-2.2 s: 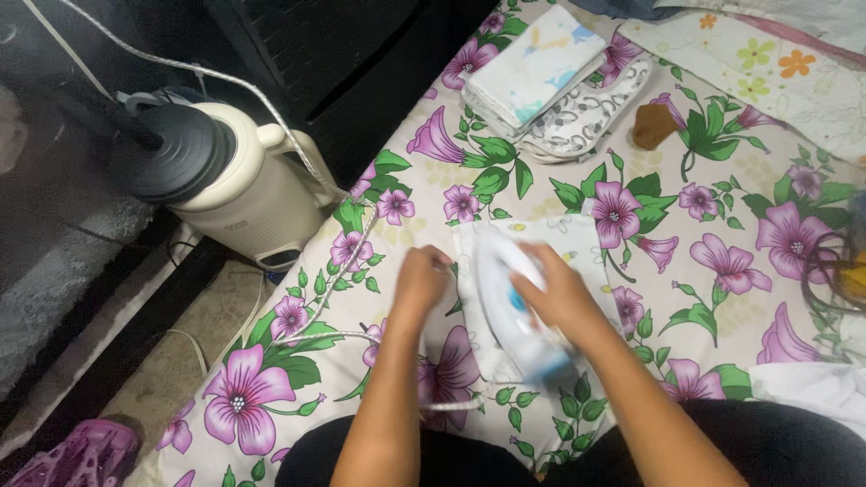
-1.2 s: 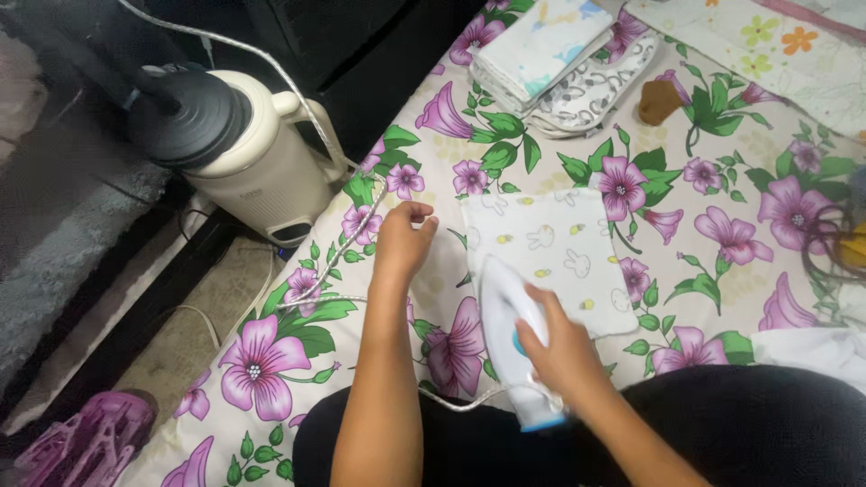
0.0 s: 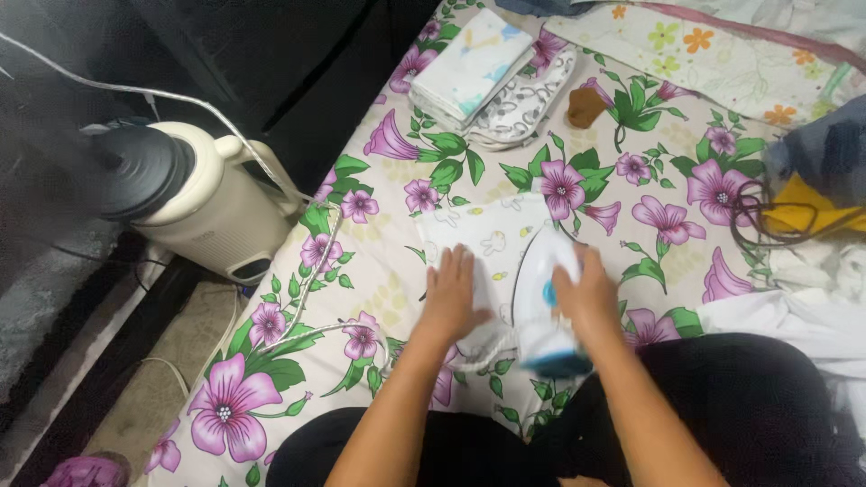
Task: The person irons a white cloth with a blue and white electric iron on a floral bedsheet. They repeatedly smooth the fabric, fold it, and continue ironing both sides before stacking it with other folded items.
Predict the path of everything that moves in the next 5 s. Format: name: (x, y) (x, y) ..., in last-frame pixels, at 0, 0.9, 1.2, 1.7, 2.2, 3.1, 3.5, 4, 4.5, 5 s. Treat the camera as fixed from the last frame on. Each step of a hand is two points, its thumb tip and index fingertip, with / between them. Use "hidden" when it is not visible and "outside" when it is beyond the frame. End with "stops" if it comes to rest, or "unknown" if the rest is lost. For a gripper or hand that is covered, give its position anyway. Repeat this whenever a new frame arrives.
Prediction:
blue and white electric iron: (549, 299) (537, 316) (457, 265) (456, 292) (485, 360) (511, 346) (550, 309) (551, 250) (517, 248) (463, 255)
left hand: (484, 314)/(465, 255) (458, 296)/(443, 254) (393, 244)/(387, 224) (379, 241)/(372, 222) (385, 246)/(377, 228) (443, 284)/(436, 261) (448, 289)/(437, 265) (440, 275)/(425, 257) (431, 268)/(419, 253) (370, 242)/(381, 229)
right hand: (555, 271)/(572, 251) (535, 297)/(542, 268) (446, 241)/(452, 209) (448, 272)/(455, 243) (475, 339)/(479, 301) (515, 315)/(532, 286) (562, 274)/(583, 257) (557, 223)/(573, 205) (512, 228)/(518, 204) (456, 236)/(461, 207)

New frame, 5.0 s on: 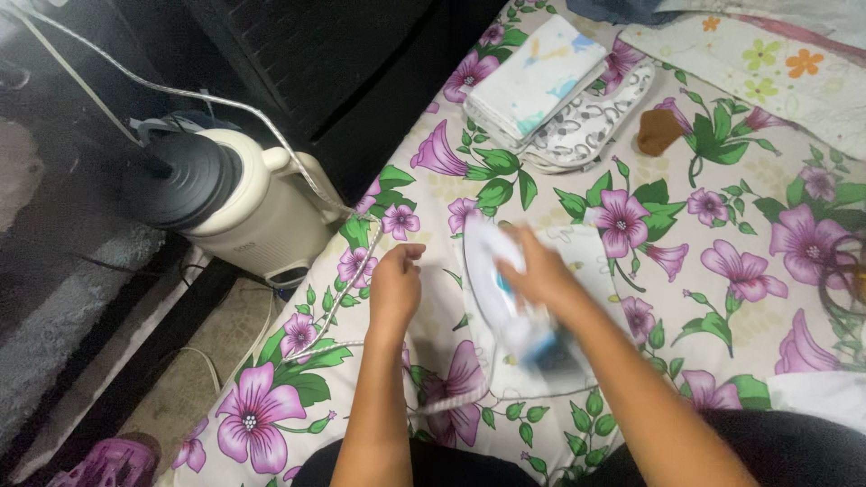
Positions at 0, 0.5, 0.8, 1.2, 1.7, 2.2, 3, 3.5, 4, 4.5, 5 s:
blue and white electric iron: (505, 288) (486, 273) (503, 382) (483, 296) (595, 331) (704, 344) (851, 387) (670, 352) (507, 275) (523, 328) (549, 382)
white cloth with bunny print: (548, 304) (548, 304) (548, 304) (548, 304) (548, 304) (556, 315) (602, 206) (555, 279) stops
left hand: (408, 263)/(421, 250) (407, 263)/(418, 247) (405, 258)/(418, 245) (406, 256)/(416, 245) (425, 269)/(419, 260) (527, 269)/(518, 234) (609, 267)/(604, 257) (516, 403)/(488, 390) (445, 316)/(433, 311) (446, 317)/(432, 305) (444, 314)/(429, 300)
right hand: (499, 268)/(508, 235) (478, 250)/(489, 223) (495, 361)/(502, 322) (471, 272)/(483, 236) (605, 309)/(628, 287) (740, 346)/(782, 314) outside (686, 343)/(702, 300) (501, 254)/(509, 225) (515, 301)/(524, 264) (539, 357)/(546, 320)

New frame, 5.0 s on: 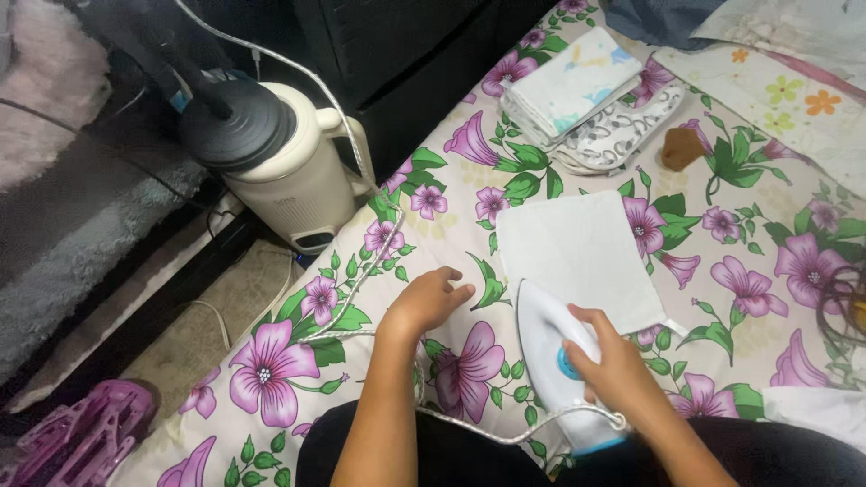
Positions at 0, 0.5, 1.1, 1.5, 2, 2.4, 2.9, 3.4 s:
blue and white electric iron: (566, 365) (560, 365) (539, 317) (555, 313) (549, 289) (538, 241) (575, 241) (598, 255)
right hand: (559, 339)/(568, 307) (557, 340)/(568, 307) (539, 291)/(550, 261) (550, 282)/(561, 252) (545, 257)/(556, 228) (535, 210)/(545, 186) (576, 218)/(594, 195) (598, 226)/(615, 197)

